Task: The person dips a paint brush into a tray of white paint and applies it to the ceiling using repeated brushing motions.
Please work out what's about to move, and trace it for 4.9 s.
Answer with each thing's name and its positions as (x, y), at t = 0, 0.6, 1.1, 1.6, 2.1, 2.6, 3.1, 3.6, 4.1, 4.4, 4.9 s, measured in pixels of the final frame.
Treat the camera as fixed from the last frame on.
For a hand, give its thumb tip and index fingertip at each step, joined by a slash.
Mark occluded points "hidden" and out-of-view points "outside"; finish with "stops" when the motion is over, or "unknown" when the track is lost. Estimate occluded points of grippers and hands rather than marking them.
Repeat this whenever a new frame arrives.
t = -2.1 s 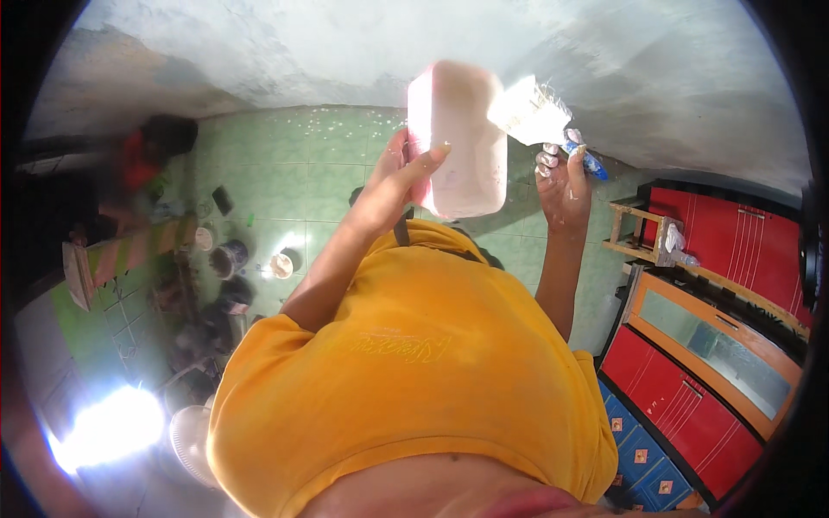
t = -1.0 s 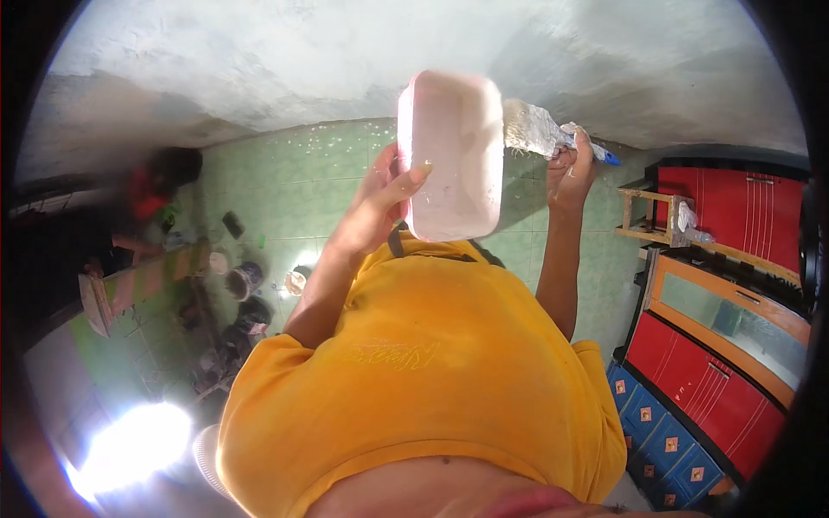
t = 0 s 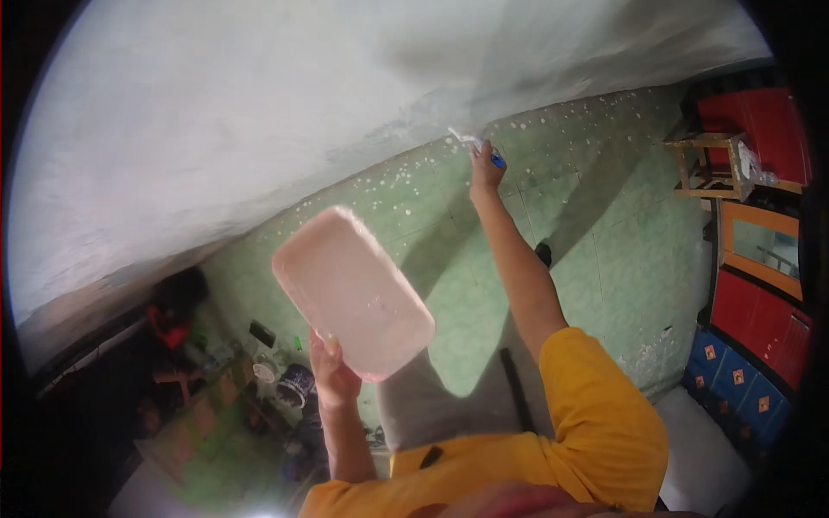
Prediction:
pink plastic paint tray: (354, 294) (373, 313) (370, 324) (371, 336) (384, 308) (374, 325) (376, 311) (370, 319) (376, 309) (378, 312) (374, 306)
blue-handled paint brush: (473, 142) (489, 72) (470, 111) (520, 30) (475, 130) (538, 51) (471, 142) (499, 96) (467, 138) (469, 119) (470, 128)
left hand: (336, 342)/(329, 298) (354, 358)/(351, 321) (355, 367)/(348, 328) (352, 387)/(346, 339) (365, 347)/(368, 320) (356, 373)/(355, 333) (362, 352)/(355, 323) (356, 363)/(350, 330) (354, 347)/(358, 320) (361, 354)/(357, 324) (353, 347)/(357, 318)
right hand: (489, 137)/(481, 138) (511, 96)/(499, 82) (490, 110)/(480, 105) (556, 60)/(536, 44) (488, 128)/(484, 126) (553, 69)/(531, 51) (479, 137)/(475, 136) (515, 118)/(503, 103) (476, 140)/(472, 139) (482, 118)/(475, 117) (481, 138)/(478, 133)

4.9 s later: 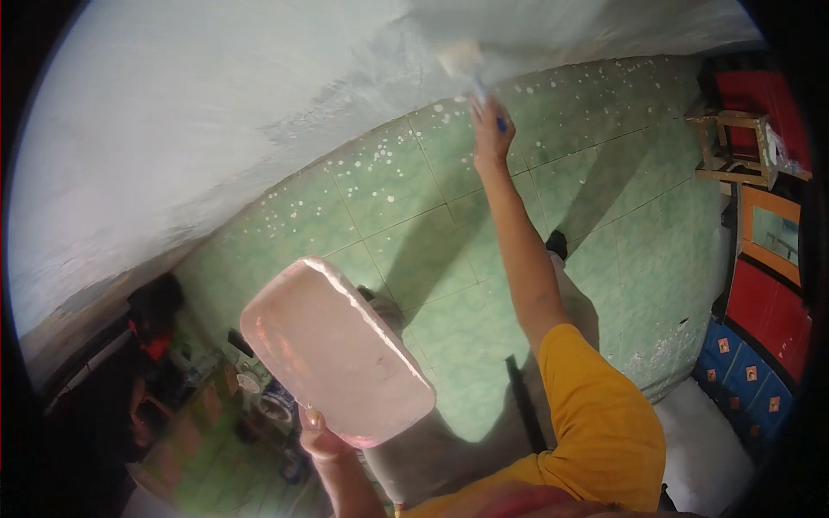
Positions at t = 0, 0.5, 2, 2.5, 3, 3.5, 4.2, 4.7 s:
pink plastic paint tray: (337, 352) (338, 340) (252, 512) (259, 429) (236, 455) (210, 449) (206, 502) (215, 491)
blue-handled paint brush: (477, 82) (470, 94) hidden (463, 92) hidden (459, 65) hidden hidden
left hand: (308, 415)/(314, 369) (311, 398)/(316, 352) outside/(237, 508) (238, 489)/(239, 432) (216, 504)/(220, 447) (192, 499)/(196, 442) outside/(194, 487) outside/(199, 479)

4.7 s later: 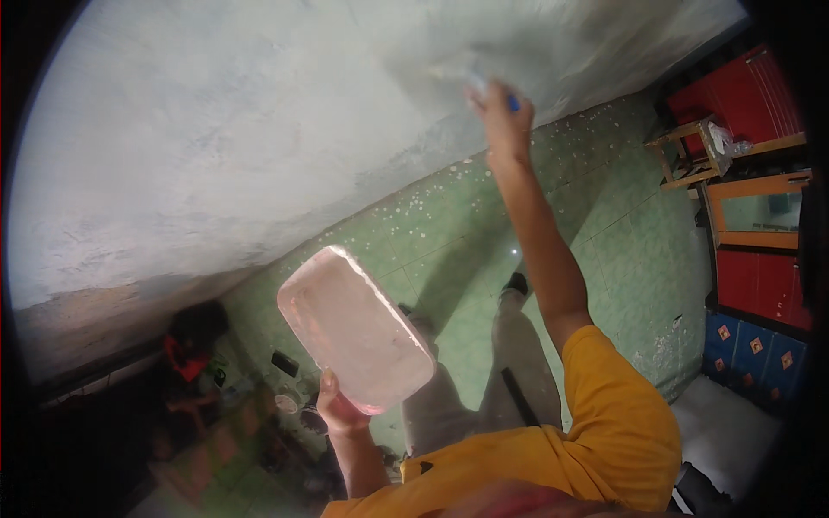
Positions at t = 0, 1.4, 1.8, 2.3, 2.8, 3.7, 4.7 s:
pink plastic paint tray: (356, 330) (385, 300) (379, 303) (374, 310) (369, 308) (353, 315) (547, 390)
blue-handled paint brush: (473, 80) (472, 117) (455, 171) (455, 140) (465, 134) (553, 16) (675, 416)
left hand: (327, 375)/(337, 337) (360, 332)/(366, 307) (360, 331)/(363, 308) (351, 341)/(356, 315) (345, 342)/(350, 315) (310, 369)/(329, 314) (530, 470)/(480, 351)
right hand: (493, 79)/(482, 81) (487, 133)/(478, 127) (465, 172)/(461, 172) (468, 140)/(462, 142) (478, 147)/(471, 143) (606, 54)/(575, 41) (677, 412)/(693, 398)

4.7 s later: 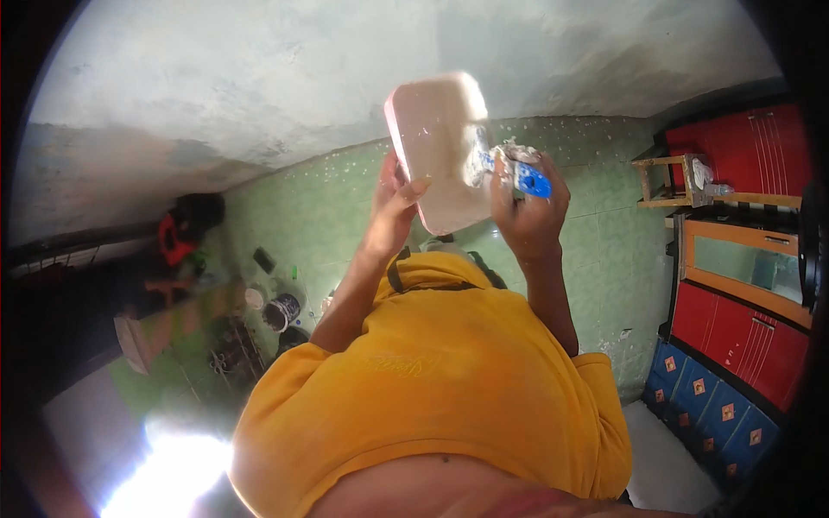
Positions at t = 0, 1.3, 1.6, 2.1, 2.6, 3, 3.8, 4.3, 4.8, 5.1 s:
pink plastic paint tray: (439, 153) (334, 135) (334, 125) (351, 146) (368, 179) (370, 190) (364, 190) stops
blue-handled paint brush: (500, 163) (465, 116) (469, 133) (449, 131) (449, 136) (450, 105) (454, 132) (455, 78) (452, 128) (464, 130)
left hand: (422, 179)/(415, 140) (309, 148)/(321, 132) (310, 137)/(320, 126) (329, 160)/(340, 154) (353, 191)/(360, 185) (357, 202)/(360, 196) (348, 204)/(356, 196) (342, 204)/(350, 196) stops
right hand: (501, 161)/(509, 153) (511, 128)/(488, 118) (489, 142)/(480, 139) (461, 134)/(456, 136) (453, 136)/(450, 142) (455, 110)/(454, 120) (455, 133)/(453, 140) (458, 95)/(454, 103) (455, 132)/(454, 139) (462, 131)/(461, 137)

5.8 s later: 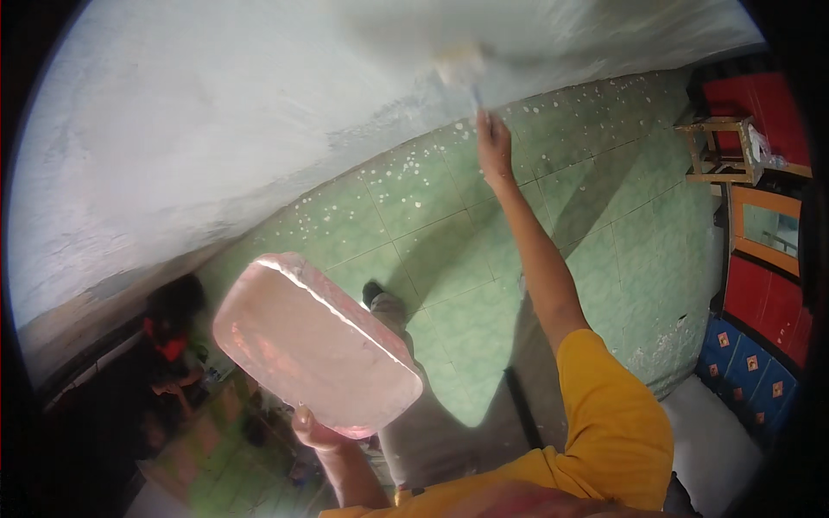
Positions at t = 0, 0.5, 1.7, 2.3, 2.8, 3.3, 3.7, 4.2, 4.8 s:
pink plastic paint tray: (317, 344) (322, 341) hidden (274, 367) (282, 358) (287, 352) (278, 365) (292, 337) (257, 381)
blue-handled paint brush: (471, 85) (462, 124) (465, 136) (480, 44) (446, 133) (445, 110) (456, 63) (451, 133) (461, 45)
right hand: (480, 110)/(477, 118) (465, 123)/(463, 134) (466, 137)/(465, 147) (500, 85)/(488, 110) (454, 141)/(451, 150) (452, 115)/(450, 131) (466, 100)/(459, 124) (449, 138)/(448, 151) (469, 90)/(462, 120)

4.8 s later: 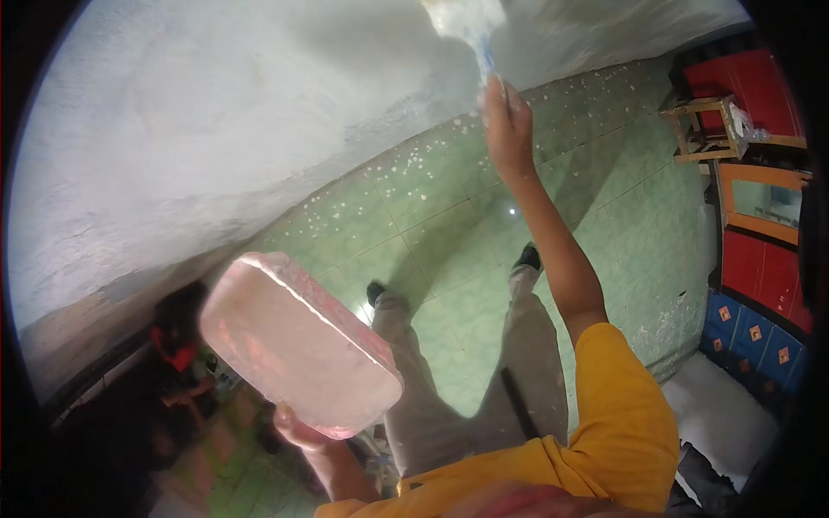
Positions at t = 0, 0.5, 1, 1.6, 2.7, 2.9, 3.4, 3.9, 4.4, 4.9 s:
pink plastic paint tray: (301, 346) (302, 345) (294, 368) outside outside outside (364, 481) (355, 333) (355, 348) (362, 311)
blue-handled paint brush: (479, 44) (452, 115) outside hidden (761, 356) (737, 317) (606, 165) (458, 92) outside (451, 115)
left hand: (281, 402)/(290, 357) (275, 398)/(279, 367) (267, 435)/(283, 374) outside/(327, 469) unknown
right hand: (487, 80)/(480, 105) (455, 123)/(451, 139) (564, 1)/(545, 42) unknown

